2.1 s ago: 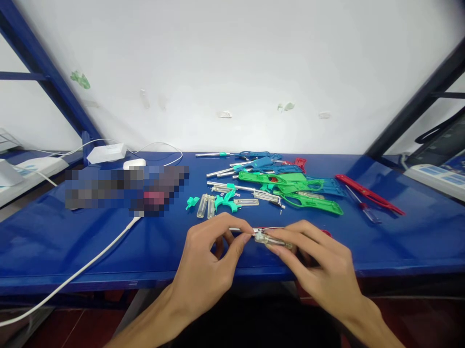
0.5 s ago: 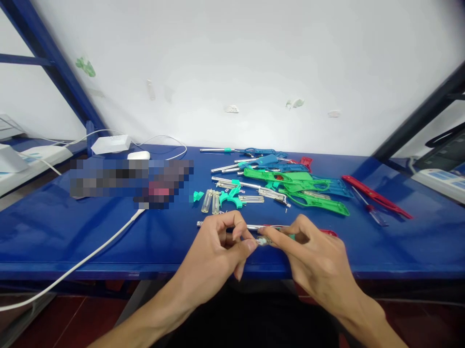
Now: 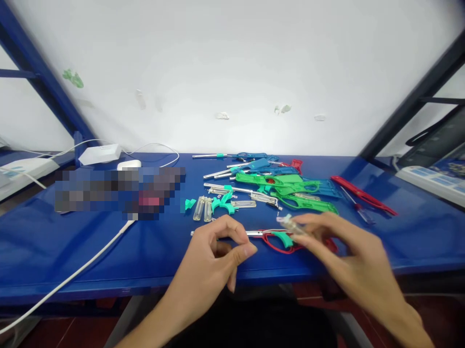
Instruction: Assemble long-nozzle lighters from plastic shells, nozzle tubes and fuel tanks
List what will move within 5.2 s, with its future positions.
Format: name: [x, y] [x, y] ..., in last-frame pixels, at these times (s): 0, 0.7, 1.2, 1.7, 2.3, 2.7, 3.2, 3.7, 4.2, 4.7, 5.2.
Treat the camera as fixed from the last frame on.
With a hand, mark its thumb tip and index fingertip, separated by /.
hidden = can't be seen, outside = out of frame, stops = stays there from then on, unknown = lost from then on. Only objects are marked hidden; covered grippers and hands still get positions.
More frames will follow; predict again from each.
clear fuel tank: [294, 227] [322, 228] [314, 231] [311, 231] [315, 229] [317, 229] [318, 229] [318, 229] [319, 229] [318, 228] [350, 206]
red lighter half-shell with nozzle and trigger: [273, 238] [292, 237] [291, 238] [290, 239] [294, 240] [296, 240] [298, 239] [301, 239] [304, 240] [300, 238] [296, 239]
left hand: [258, 241]/[245, 247] [284, 228]/[290, 227] [286, 236]/[291, 233] [289, 238]/[290, 236] [295, 228]/[295, 233] [290, 228]/[293, 236] [276, 226]/[290, 233] [276, 229]/[290, 238] [273, 231]/[289, 237] [285, 228]/[288, 233] [300, 252]/[292, 237]
right hand: [296, 236]/[292, 225] [335, 224]/[324, 228] [326, 226]/[315, 230] [325, 228]/[313, 225] [326, 225]/[316, 224] [329, 225]/[318, 226] [329, 225]/[317, 225] [331, 225]/[316, 225] [332, 225]/[318, 225] [331, 223]/[316, 224] [357, 208]/[345, 205]

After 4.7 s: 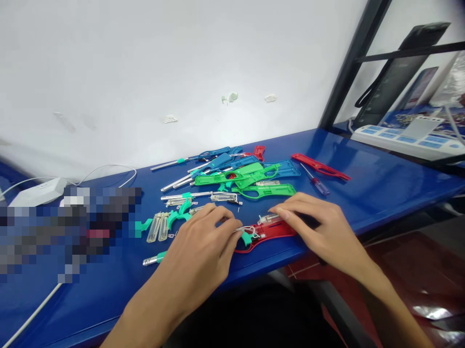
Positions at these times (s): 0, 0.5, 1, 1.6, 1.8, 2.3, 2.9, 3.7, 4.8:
clear fuel tank: [271, 219] [301, 187] [306, 187] [277, 215] [273, 213] [275, 210] [273, 207] [278, 203] [278, 208]
left hand: [237, 230]/[244, 232] [256, 250]/[250, 234] [248, 247]/[245, 236] [247, 247]/[244, 237] [248, 248]/[244, 237] [248, 251]/[246, 222] [248, 231]/[251, 224] [244, 224]/[249, 231] [243, 227]/[251, 228]
right hand: [280, 212]/[271, 215] [305, 189]/[298, 187] [302, 190]/[295, 187] [253, 226]/[275, 230] [252, 224]/[273, 228] [255, 219]/[268, 226] [251, 213]/[261, 220] [255, 212]/[271, 217] [255, 222]/[276, 223]

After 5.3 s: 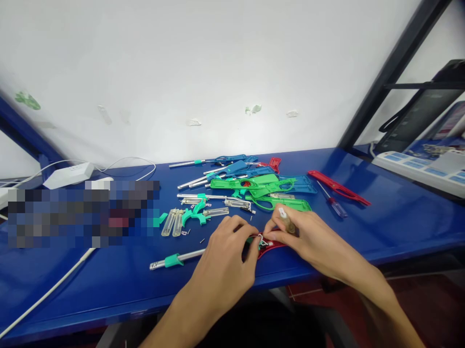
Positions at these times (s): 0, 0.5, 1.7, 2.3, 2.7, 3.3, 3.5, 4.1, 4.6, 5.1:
clear fuel tank: [287, 220] [292, 221] [294, 220] [301, 209] [295, 219] [287, 229] [286, 228] [284, 230] stops
left hand: [257, 236]/[264, 239] [244, 232]/[257, 227] [264, 231]/[271, 236] [258, 234]/[266, 235] [259, 231]/[267, 235] [256, 230]/[268, 237] stops
right hand: [267, 228]/[288, 233] [271, 228]/[285, 236] [269, 224]/[294, 233] [293, 224]/[295, 230] [285, 223]/[281, 213] [281, 228]/[271, 230] [281, 228]/[271, 229] [282, 229]/[271, 231] stops

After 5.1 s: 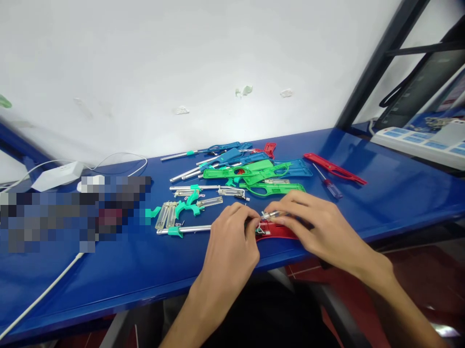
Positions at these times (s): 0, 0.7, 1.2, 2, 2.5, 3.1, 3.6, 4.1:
left hand: [252, 219]/[262, 226] [253, 219]/[265, 224] [251, 220]/[263, 228] [256, 234]/[263, 223] [257, 236]/[266, 224] [260, 225]/[263, 229] stops

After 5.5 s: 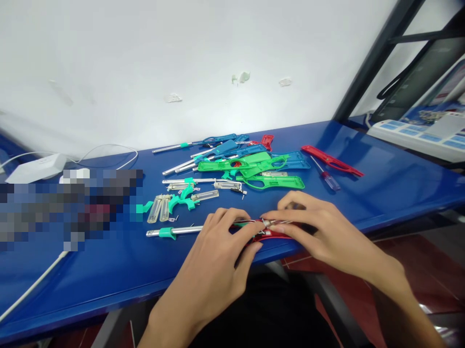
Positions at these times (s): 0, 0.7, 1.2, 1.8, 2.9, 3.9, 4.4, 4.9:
red lighter half-shell with nozzle and trigger: [247, 229] [246, 229] [247, 230] [249, 234] [238, 235] [240, 235] [240, 232] [239, 228]
left hand: [254, 240]/[269, 229] [254, 241]/[266, 235] [251, 241]/[266, 236] [256, 238]/[267, 227] [247, 243]/[266, 236] [237, 248]/[276, 221] [249, 240]/[266, 207] [255, 241]/[264, 210]
right hand: [276, 224]/[261, 220] [288, 233]/[269, 217] [290, 244]/[276, 222] [282, 251]/[272, 223] [289, 252]/[274, 233] [317, 250]/[293, 219] [306, 241]/[281, 219] [315, 201]/[296, 201]

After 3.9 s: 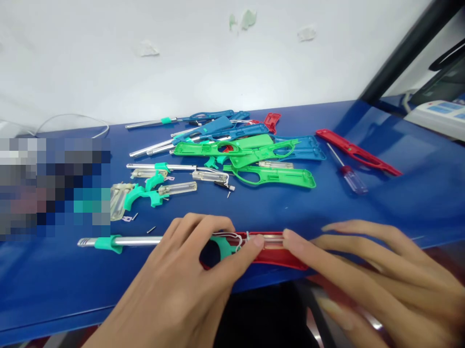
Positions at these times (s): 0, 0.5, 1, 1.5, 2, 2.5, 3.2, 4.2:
clear fuel tank: [276, 241] [273, 238] [271, 230] stops
red lighter half-shell with nozzle and trigger: [218, 247] [216, 247] [216, 240] [196, 250] stops
red lighter cover shell: [357, 153] [357, 153] [357, 153] [357, 153] [357, 153] [357, 153] [357, 153] [399, 100]
left hand: [210, 268]/[268, 239] [226, 262]/[254, 218] [234, 263]/[252, 222] [32, 195]/[73, 180] [84, 259]/[107, 225] [62, 252]/[60, 240] [47, 260]/[33, 262] [62, 257]/[43, 261]
right hand: [325, 288]/[294, 244] [311, 279]/[275, 240] [332, 214]/[302, 212] [290, 167]/[273, 166] [292, 201]/[283, 200] [294, 180]/[289, 174] [286, 196]/[285, 189] [395, 121]/[396, 120]

